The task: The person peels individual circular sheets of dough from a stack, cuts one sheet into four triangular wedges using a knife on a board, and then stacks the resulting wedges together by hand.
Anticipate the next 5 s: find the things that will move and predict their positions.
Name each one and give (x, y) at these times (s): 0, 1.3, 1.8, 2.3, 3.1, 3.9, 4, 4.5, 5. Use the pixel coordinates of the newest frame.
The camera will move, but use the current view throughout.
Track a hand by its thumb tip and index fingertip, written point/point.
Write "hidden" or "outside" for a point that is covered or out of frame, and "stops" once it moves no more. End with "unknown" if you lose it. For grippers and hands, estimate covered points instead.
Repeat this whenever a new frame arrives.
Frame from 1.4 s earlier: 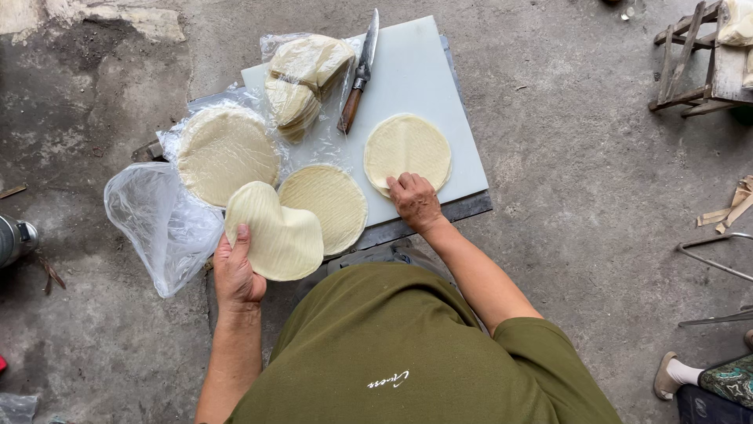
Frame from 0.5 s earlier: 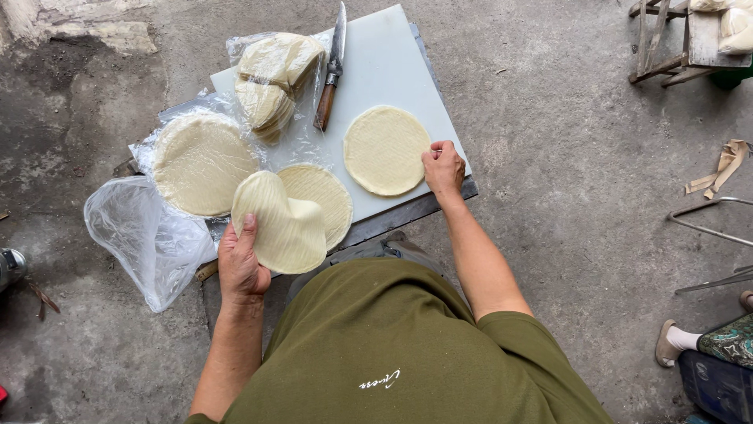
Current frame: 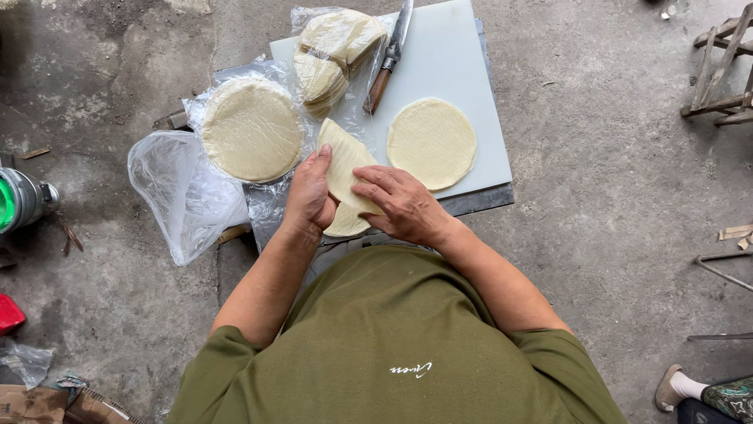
thin bunch of round dough sheets: (348, 168) (421, 166) (427, 159) (405, 166) (437, 171) (424, 199) (427, 199) (428, 197) (421, 183)
left hand: (324, 144)/(342, 142) (420, 175)/(419, 175) (426, 182)/(421, 175) (375, 145)/(400, 143) (429, 209)/(434, 158) (415, 180)/(427, 170) (414, 178)/(422, 177) (413, 184)/(418, 184) (416, 191)/(418, 192)
right hand: (364, 217)/(358, 188) (427, 200)/(423, 165) (427, 196)/(418, 174) (416, 206)/(408, 186) (441, 189)/(435, 177) (424, 196)/(437, 185) (425, 196)/(437, 186) (439, 199)/(440, 189) (430, 203)/(429, 192)

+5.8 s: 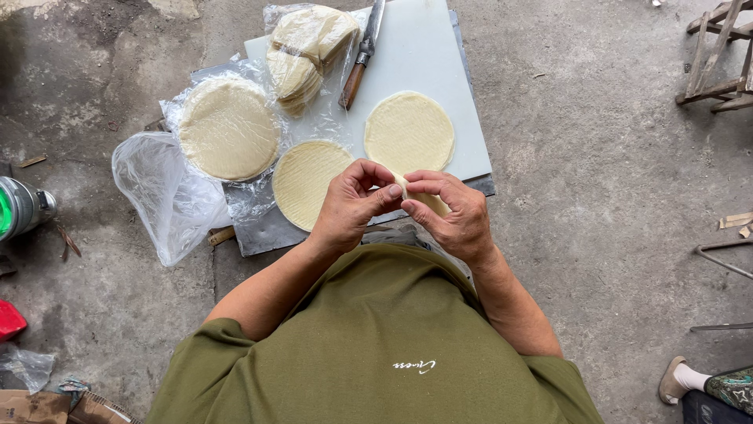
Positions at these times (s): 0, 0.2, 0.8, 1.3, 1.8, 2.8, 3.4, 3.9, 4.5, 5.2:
thin bunch of round dough sheets: (406, 190) (406, 187) (410, 176) (422, 186) (430, 185) (415, 180) (415, 188) (424, 182) (407, 182) (359, 168)
round dough sheet: hidden hidden hidden hidden hidden hidden hidden hidden (453, 178) (413, 170)
left hand: (393, 188)/(392, 180) (399, 191)/(396, 181) (414, 199)/(417, 185) (418, 197)/(422, 182) (426, 198)/(431, 182) (413, 177)/(413, 173) (404, 169)/(404, 160) (411, 174)/(419, 163) (393, 149)/(410, 149) (335, 144)/(337, 144)
right hand: (405, 203)/(409, 188) (407, 198)/(409, 191) (425, 192)/(423, 193) (428, 194)/(427, 192) (436, 187)/(432, 184) (424, 189)/(429, 174) (438, 176)/(433, 170) (439, 178)/(447, 150) (466, 164)/(454, 165) (440, 158)/(429, 152)

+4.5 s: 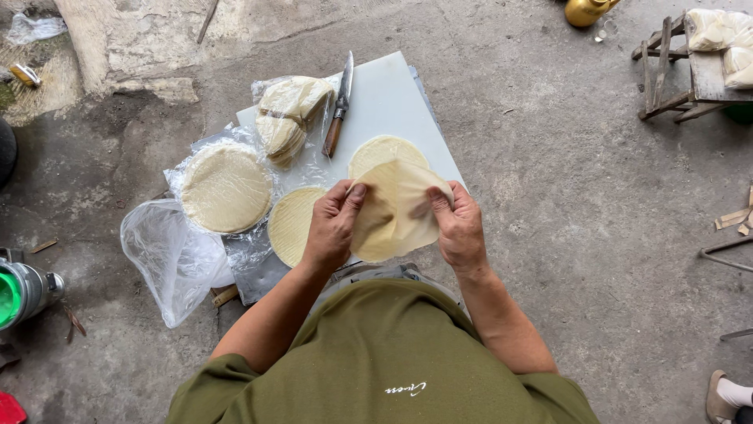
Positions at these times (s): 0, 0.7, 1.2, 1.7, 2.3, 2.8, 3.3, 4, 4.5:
thin bunch of round dough sheets: (379, 214) (340, 210) (309, 220) (312, 219) (313, 218) (313, 217) (311, 210) (303, 219) (313, 224)
round dough sheet: (418, 205) (388, 206) (436, 183) (378, 166) stops
left hand: (362, 186)/(377, 185) (315, 191)/(317, 191) (278, 220)/(279, 219) (282, 220)/(283, 217) (283, 219)/(283, 217) (283, 217)/(284, 216) (282, 212)/(292, 209) (301, 228)/(306, 226) (300, 243)/(287, 249)
right hand: (429, 193)/(420, 195) (411, 193)/(402, 189) (452, 168)/(447, 161) (377, 195)/(365, 182) (375, 209)/(370, 190) (422, 178)/(431, 177) (324, 253)/(319, 231) (316, 230)/(315, 223) (339, 203)/(340, 198)

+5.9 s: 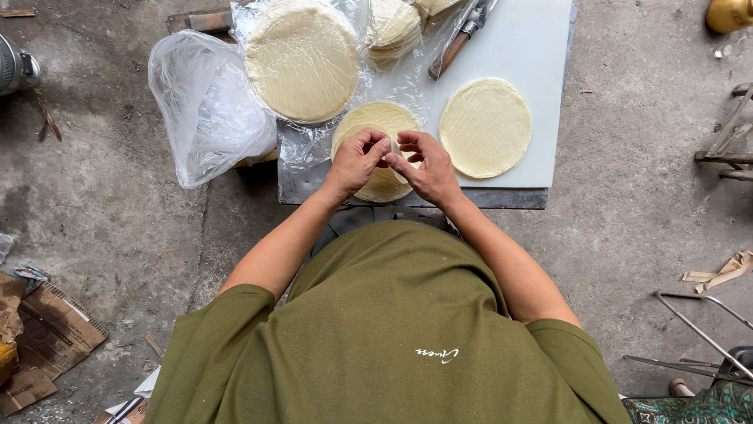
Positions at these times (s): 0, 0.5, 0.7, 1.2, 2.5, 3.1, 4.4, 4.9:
thin bunch of round dough sheets: (389, 151) (389, 145) (386, 164) (397, 154) (408, 185) (391, 152) (382, 157) (381, 159)
round dough sheet: hidden hidden hidden hidden (490, 260) (492, 177) (510, 136) (514, 138)
left hand: (386, 142)/(389, 145) (375, 144)/(379, 145) (384, 149)/(379, 140) (398, 163)/(399, 156) (397, 164)/(400, 156) (351, 123)/(359, 135) (340, 122)/(340, 131) (339, 123)/(339, 131)
right hand: (391, 158)/(401, 137) (409, 148)/(405, 149) (396, 168)/(396, 163) (404, 166)/(413, 145) (441, 167)/(437, 161) (505, 129)/(501, 131) (518, 139)/(538, 123) (521, 140)/(542, 126)

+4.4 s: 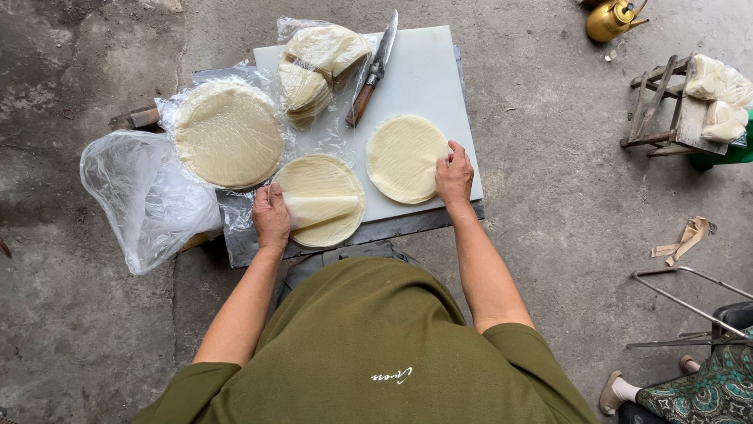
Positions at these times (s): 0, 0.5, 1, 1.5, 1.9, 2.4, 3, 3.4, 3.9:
thin bunch of round dough sheets: (320, 205) (321, 209) (330, 208) (419, 205) (459, 133) (442, 150) (414, 151) (385, 160) (358, 164)
small stack of round dough sheets: (319, 188) (319, 188) (319, 188) (319, 188) (319, 188) (319, 188) (319, 188) (319, 188) (324, 212)
left hand: (276, 184)/(280, 192) (275, 185)/(279, 192) (306, 197)/(312, 194) (379, 173)/(370, 160) (388, 162)/(395, 158) (382, 189)/(390, 178) (384, 192)/(390, 180) (384, 193)/(389, 180) (330, 178)/(323, 164)
right hand: (441, 161)/(452, 143) (443, 161)/(457, 144) (413, 168)/(438, 138) (413, 161)/(417, 156) (439, 162)/(434, 157) (434, 181)/(430, 170) (435, 184)/(432, 170) (438, 184)/(434, 172) (376, 227)/(371, 215)

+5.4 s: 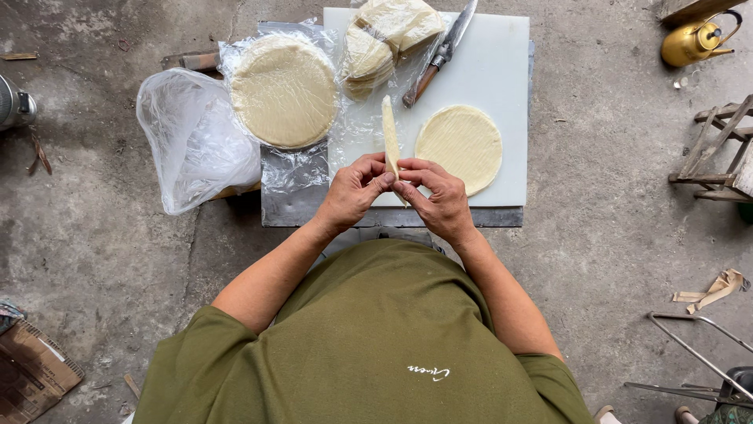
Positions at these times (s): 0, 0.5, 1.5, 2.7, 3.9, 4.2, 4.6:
small stack of round dough sheets: (392, 151) (390, 157) (387, 163) (445, 181) (453, 200) (459, 193) (480, 195)
round dough sheet: hidden hidden hidden (411, 168) (399, 192) (395, 182) (413, 190)
left hand: (392, 179)/(395, 179) (394, 182)/(396, 179) (414, 180)/(407, 174) (405, 145)/(408, 149) (413, 163)/(405, 166) (388, 152)/(385, 154) (391, 162)/(390, 171)
right hand: (396, 186)/(395, 174) (398, 187)/(396, 179) (426, 188)/(429, 168) (462, 178)/(459, 175) (486, 172)/(473, 168) (507, 170)/(496, 165) (506, 167)/(489, 159)

